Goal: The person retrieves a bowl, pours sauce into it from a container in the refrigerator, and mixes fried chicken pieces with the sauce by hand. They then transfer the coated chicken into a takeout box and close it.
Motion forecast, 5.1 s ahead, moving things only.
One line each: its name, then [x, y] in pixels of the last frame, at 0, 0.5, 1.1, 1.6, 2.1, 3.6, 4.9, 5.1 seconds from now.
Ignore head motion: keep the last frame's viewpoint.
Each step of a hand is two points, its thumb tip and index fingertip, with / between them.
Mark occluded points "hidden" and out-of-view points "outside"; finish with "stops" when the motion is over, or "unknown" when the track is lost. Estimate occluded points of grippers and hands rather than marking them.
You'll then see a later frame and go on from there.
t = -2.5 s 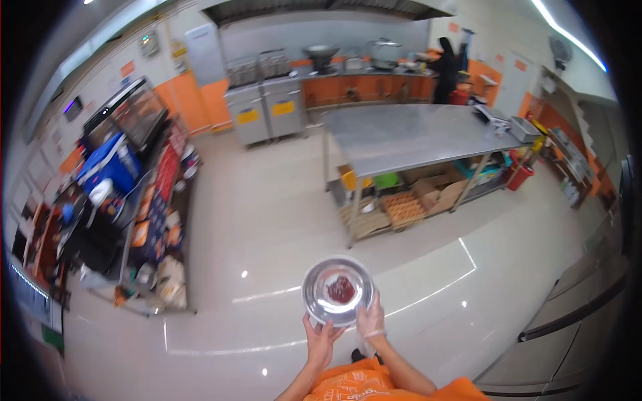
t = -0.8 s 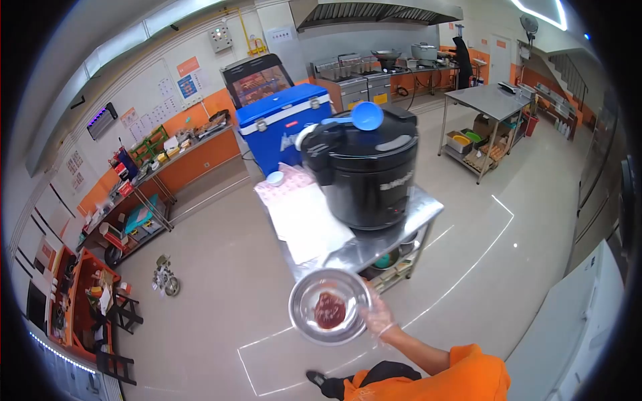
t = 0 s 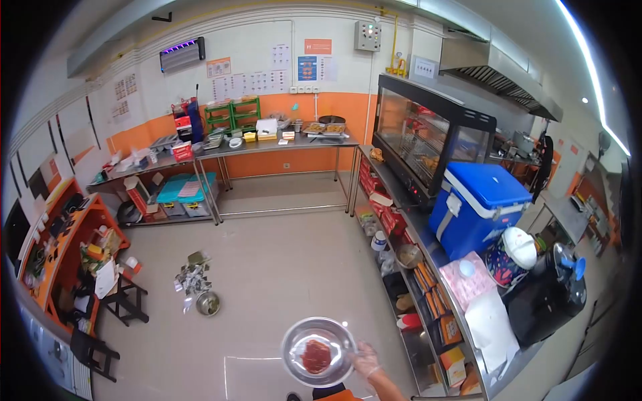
round steel mixing bowl: [319, 351] [311, 230] [270, 154] [292, 132] [299, 129] [303, 129] [297, 129] [295, 127]
portion of fried chicken pieces: hidden hidden hidden hidden [329, 129] [306, 128] [300, 128] [298, 126]
left hand: [234, 389]/[235, 394] [250, 210]/[255, 213] [257, 152]/[261, 156] [282, 129]/[284, 134] [289, 126]/[290, 131] [293, 126]/[296, 131] [287, 126]/[291, 131] [286, 125]/[291, 128]
right hand: [347, 354]/[349, 341] [325, 233]/[331, 229] [298, 148]/[300, 150] [325, 124]/[328, 122] [328, 131]/[328, 129] [329, 129]/[331, 126] [318, 122]/[320, 121] [313, 124]/[313, 123]

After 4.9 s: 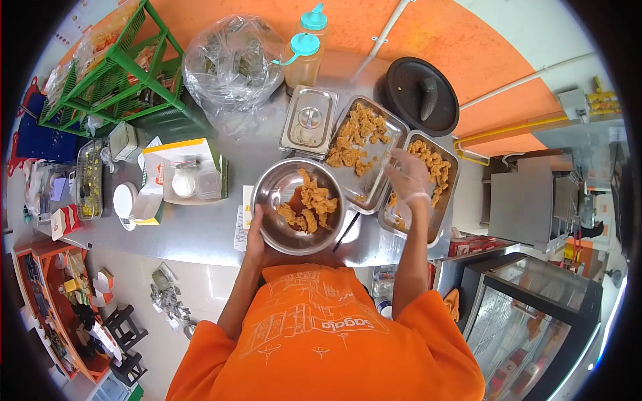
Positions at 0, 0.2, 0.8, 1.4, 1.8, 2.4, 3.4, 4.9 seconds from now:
round steel mixing bowl: [298, 207] [289, 208] [299, 203] [303, 206] [286, 207] [275, 211] [278, 207] [289, 222]
portion of fried chicken pieces: [308, 205] [302, 206] [295, 200] [295, 201] [280, 205] [270, 209] [273, 206] [276, 227]
left hand: [256, 206]/[275, 202] [250, 208]/[274, 197] [254, 203]/[273, 193] [262, 206]/[267, 196] [242, 211]/[252, 201] [232, 220]/[243, 208] [233, 213]/[244, 203] [257, 219]/[256, 201]
right hand: [389, 168]/[395, 154] [364, 169]/[367, 150] [426, 182]/[430, 178] [425, 179]/[427, 172] [394, 185]/[401, 168] [341, 159]/[350, 130] [335, 170]/[339, 155] [290, 237]/[262, 204]

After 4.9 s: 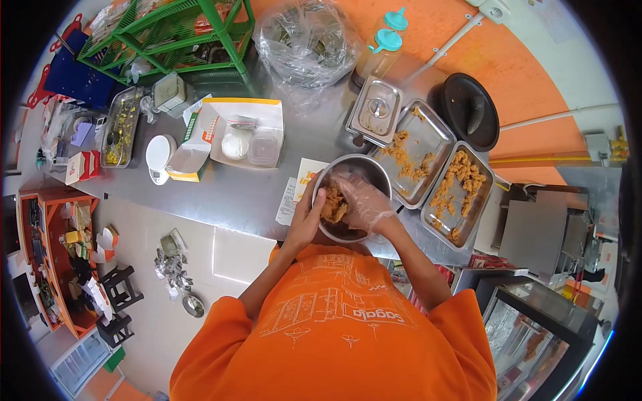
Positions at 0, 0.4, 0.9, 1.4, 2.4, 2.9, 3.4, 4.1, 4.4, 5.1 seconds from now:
round steel mixing bowl: [352, 198] [349, 187] [350, 198] [348, 188] [347, 189] [340, 178] [342, 182] [338, 186] [336, 179] [338, 179]
portion of fried chicken pieces: [335, 203] [334, 201] [335, 201] [338, 192] [334, 198] [328, 182] [330, 169] [328, 187] [323, 178] [323, 180]
left hand: [323, 190]/[319, 174] [314, 179]/[314, 166] [318, 190]/[317, 173] [316, 183]/[314, 163] [320, 187]/[313, 165] [305, 176]/[305, 159] [307, 179]/[305, 162] [302, 183]/[303, 168] [299, 176]/[301, 162] [297, 177]/[298, 164]
right hand: [346, 214]/[327, 177] [351, 208]/[332, 174] [341, 204]/[342, 179] [349, 219]/[339, 174] [340, 198]/[328, 172] [345, 199]/[332, 160] [349, 184]/[334, 155] [335, 210]/[331, 174] [343, 200]/[334, 175] [338, 202]/[334, 165]

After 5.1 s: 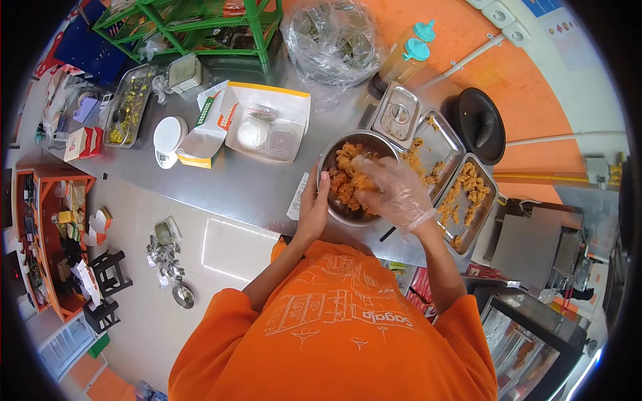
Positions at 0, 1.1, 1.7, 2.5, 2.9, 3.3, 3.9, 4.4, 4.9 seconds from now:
round steel mixing bowl: [361, 178] [352, 194] [349, 186] [354, 174] [362, 185] [356, 179] [362, 175] [366, 178] [362, 174]
portion of fried chicken pieces: [351, 177] hidden [330, 205] [349, 177] [346, 178] [350, 177] [353, 171] [350, 171] [357, 180]
right hand: [364, 200]/[363, 164] [351, 207]/[325, 179] [327, 223]/[310, 185] [367, 192]/[360, 147] [356, 198]/[342, 164] [373, 202]/[364, 154] [370, 188]/[359, 153] [349, 189]/[355, 151] [373, 200]/[362, 164]

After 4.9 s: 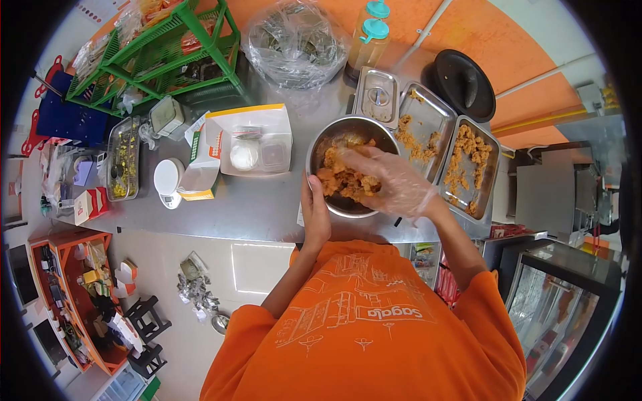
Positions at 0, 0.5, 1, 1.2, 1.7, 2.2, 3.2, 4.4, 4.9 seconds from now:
round steel mixing bowl: [353, 166] [365, 176] [363, 167] [362, 168] [361, 164] [358, 167] [364, 168] [363, 168] [361, 174]
portion of fried chicken pieces: [346, 174] [344, 177] [350, 166] [349, 167] [349, 170] [352, 168] [358, 160] [358, 167] [343, 167]
left hand: [309, 177]/[321, 164] [330, 183]/[326, 164] [325, 178]/[326, 161] [333, 178]/[322, 155] [328, 172]/[319, 152] [322, 174]/[316, 155] [331, 176]/[324, 157] [326, 176]/[324, 157] [330, 181]/[320, 161]
right hand: [368, 189]/[346, 157] [355, 187]/[351, 157] [366, 195]/[353, 152] [348, 186]/[343, 156] [365, 187]/[341, 160] [370, 169]/[353, 139] [381, 176]/[367, 160] [376, 182]/[363, 139] [357, 179]/[343, 148]

